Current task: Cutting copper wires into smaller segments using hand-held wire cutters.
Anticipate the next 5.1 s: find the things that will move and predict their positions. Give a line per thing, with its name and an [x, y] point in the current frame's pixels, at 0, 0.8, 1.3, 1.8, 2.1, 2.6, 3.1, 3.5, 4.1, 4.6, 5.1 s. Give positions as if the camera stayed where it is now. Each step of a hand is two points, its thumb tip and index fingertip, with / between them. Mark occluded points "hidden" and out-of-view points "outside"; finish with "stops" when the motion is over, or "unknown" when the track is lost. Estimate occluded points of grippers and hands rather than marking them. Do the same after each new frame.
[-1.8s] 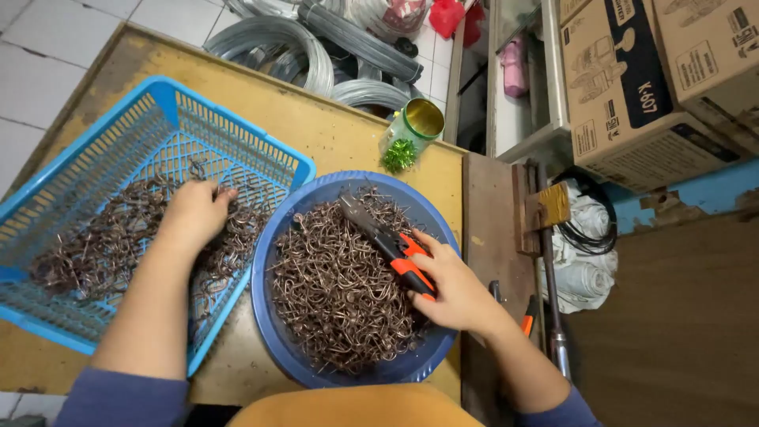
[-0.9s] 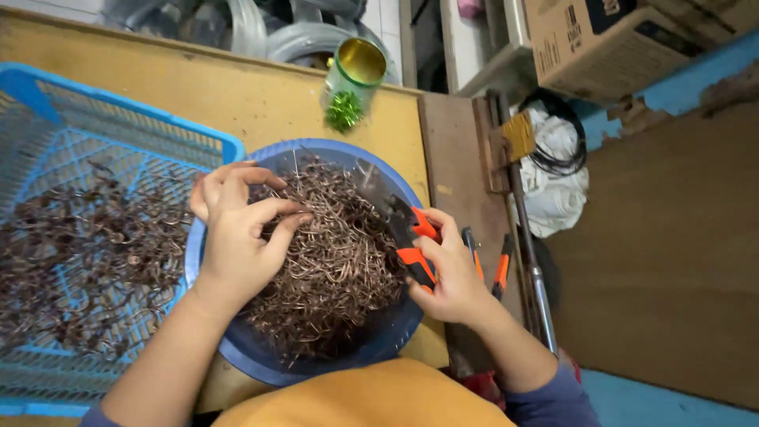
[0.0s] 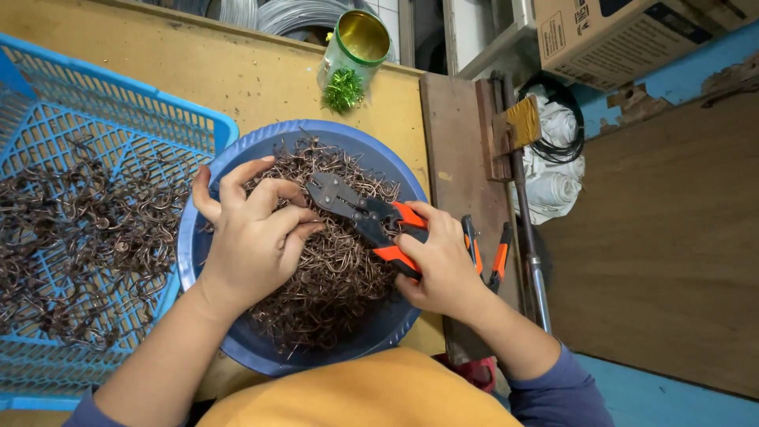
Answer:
black and orange wire cutters: [369, 217] [359, 205] [358, 202] [362, 200] [361, 197] [362, 194] [363, 195] [368, 203] [424, 214] [433, 200] [429, 200]
bent copper wire piece: [313, 211] [303, 202] [300, 200] [300, 200] [299, 200] [296, 195] [300, 198] [301, 199] hidden hidden hidden
left hand: [324, 217]/[310, 222] [318, 212]/[308, 212] [316, 214]/[305, 212] [314, 213]/[303, 213] [312, 213]/[303, 212] [313, 210]/[301, 210] [315, 210]/[305, 211] [317, 208]/[305, 209] [309, 207]/[310, 171] [129, 216]/[111, 166] [159, 230]/[139, 179]
right hand: [405, 274]/[395, 246] [397, 262]/[395, 180] [411, 259]/[406, 179] [414, 259]/[401, 172] [406, 253]/[416, 175] [415, 250]/[415, 169] [410, 239]/[420, 202] [413, 254]/[430, 232] [389, 269]/[404, 249] [401, 263]/[415, 233] [401, 262]/[415, 230]

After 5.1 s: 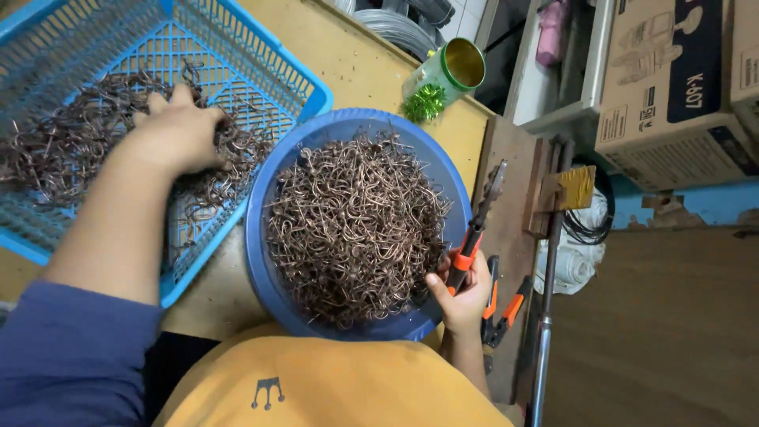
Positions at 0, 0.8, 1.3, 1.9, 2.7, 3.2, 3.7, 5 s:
black and orange wire cutters: [476, 231] [471, 233] [468, 232] [463, 232] [437, 213] [425, 210] [480, 230] [429, 240]
bent copper wire piece: hidden hidden hidden [209, 69] [218, 100] [284, 118] [396, 209] [395, 211]
left hand: [225, 170]/[224, 119] [243, 138]/[241, 87] [238, 157]/[245, 135] [199, 78]/[198, 51] [217, 113]/[211, 101] [274, 119]/[278, 115] [391, 219]/[386, 216] [399, 221]/[386, 221]
right hand: [430, 278]/[452, 253] [427, 281]/[448, 257] [429, 280]/[451, 260] [426, 280]/[448, 257] [439, 274]/[477, 235] [447, 272]/[447, 244] [471, 305]/[472, 257] [440, 299]/[445, 279]

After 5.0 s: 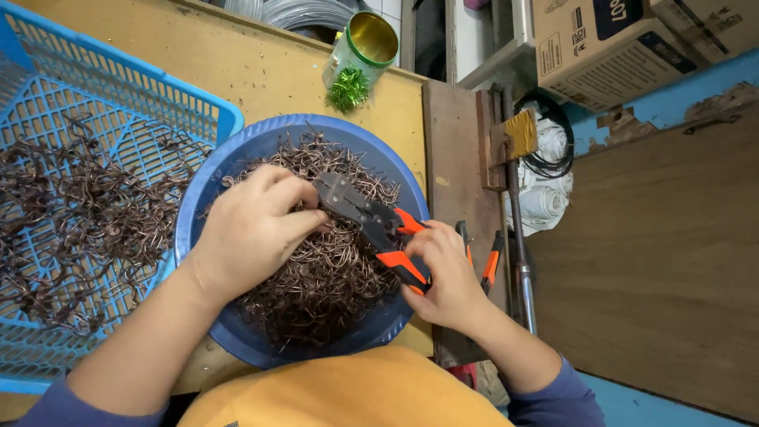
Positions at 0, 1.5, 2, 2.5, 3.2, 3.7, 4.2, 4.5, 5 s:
black and orange wire cutters: [378, 224] [365, 208] [364, 206] [369, 203] [393, 208] [396, 229] [388, 214] [381, 218] [383, 221]
bent copper wire piece: [324, 209] [309, 192] [307, 193] [312, 191] [312, 191] hidden hidden hidden hidden
left hand: [330, 218]/[319, 221] [309, 204]/[306, 202] [306, 203]/[306, 202] [310, 203]/[310, 203] [307, 206]/[307, 205] [327, 240]/[327, 179] [331, 229]/[325, 174] [335, 226]/[308, 151] [338, 221]/[316, 151]
right hand: [406, 279]/[404, 259] [401, 254]/[403, 203] [391, 267]/[409, 181] [406, 243]/[418, 223] [409, 284]/[415, 266] [385, 269]/[405, 244] [385, 268]/[399, 236] [375, 270]/[393, 238] [377, 266]/[398, 242]

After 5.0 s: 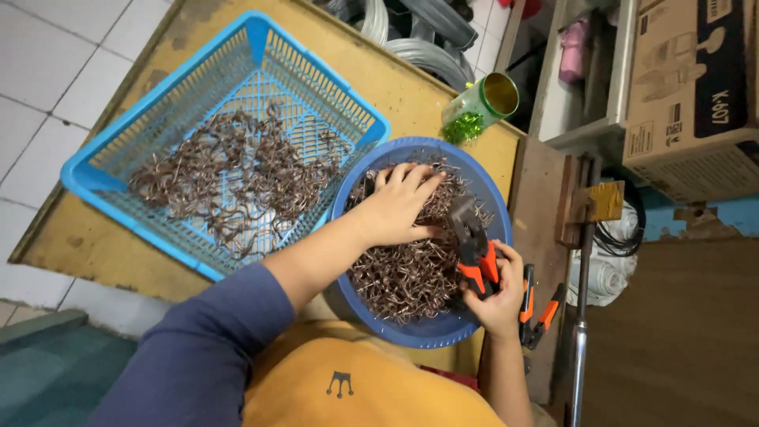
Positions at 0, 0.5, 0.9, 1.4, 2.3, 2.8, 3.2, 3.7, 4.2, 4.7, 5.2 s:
small heap of tangled copper wires: [235, 176] [235, 176] [249, 178] [258, 179] [264, 179] [269, 181] [273, 175] stops
left hand: [445, 235]/[440, 176] [257, 159]/[223, 124] [238, 204]/[190, 151] [223, 182]/[234, 155] [206, 225]/[217, 158] [277, 183]/[271, 147] [214, 135]/[242, 120] [183, 208]/[179, 209] [266, 187]/[256, 127] [262, 249]/[254, 182] [278, 182]/[292, 149]

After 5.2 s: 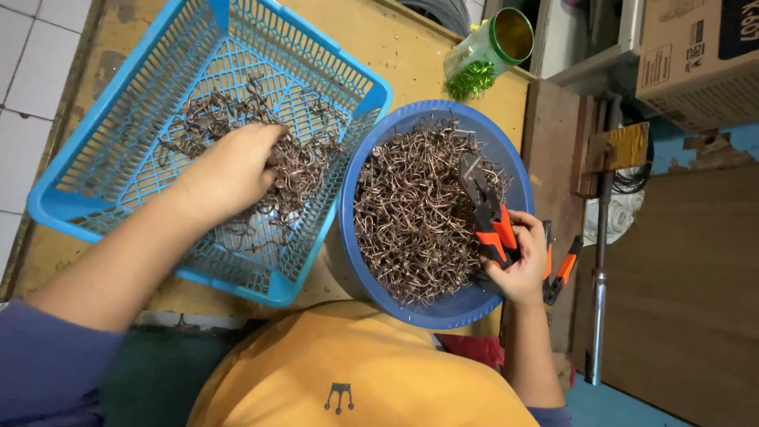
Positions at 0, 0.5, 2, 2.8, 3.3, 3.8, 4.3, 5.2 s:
black and orange wire cutters: [487, 212] [488, 216] [474, 216] [515, 223] [556, 236] [543, 251] [537, 237] [501, 247]
small heap of tangled copper wires: [261, 157] [256, 156] [283, 168] [306, 172] stops
bent copper wire piece: hidden hidden hidden [210, 162] [299, 138] [454, 190] [444, 190] [482, 211]
left hand: [268, 168]/[278, 127] [328, 115]/[347, 121] [258, 160]/[263, 143] [209, 169]/[206, 158] [292, 149]/[292, 140] [453, 190]/[456, 178] [439, 195]/[442, 193] [488, 221]/[476, 219]
right hand: [477, 255]/[496, 239] [475, 258]/[497, 238] [485, 266]/[498, 244] [507, 265]/[510, 243] [549, 309]/[546, 257] [520, 318]/[531, 274] [515, 321]/[525, 269] [500, 307]/[503, 261]

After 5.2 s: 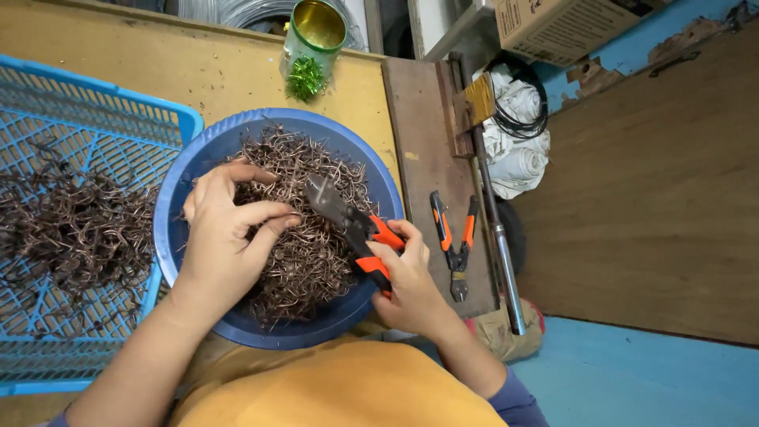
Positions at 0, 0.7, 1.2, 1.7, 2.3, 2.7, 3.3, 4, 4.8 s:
black and orange wire cutters: [359, 231] [352, 232] [337, 221] [311, 202] [308, 203] [313, 199] [319, 200] [324, 213] [362, 220]
bent copper wire piece: [292, 206] [301, 208] [285, 205] [245, 195] [239, 198] [242, 196] [246, 199] [251, 199] hidden
left hand: [298, 216]/[292, 217] [308, 223]/[304, 224] [289, 214]/[284, 213] [252, 205]/[247, 203] [244, 212]/[239, 204] [246, 213]/[244, 206] [249, 214]/[249, 206] [258, 211]/[255, 209] [153, 192]/[112, 137]
right hand: [381, 291]/[362, 245] [372, 294]/[354, 248] [360, 273]/[357, 199] [354, 261]/[347, 177] [362, 256]/[346, 182] [367, 251]/[365, 185] [344, 262]/[368, 192] [368, 259]/[378, 242] [373, 292]/[360, 273]

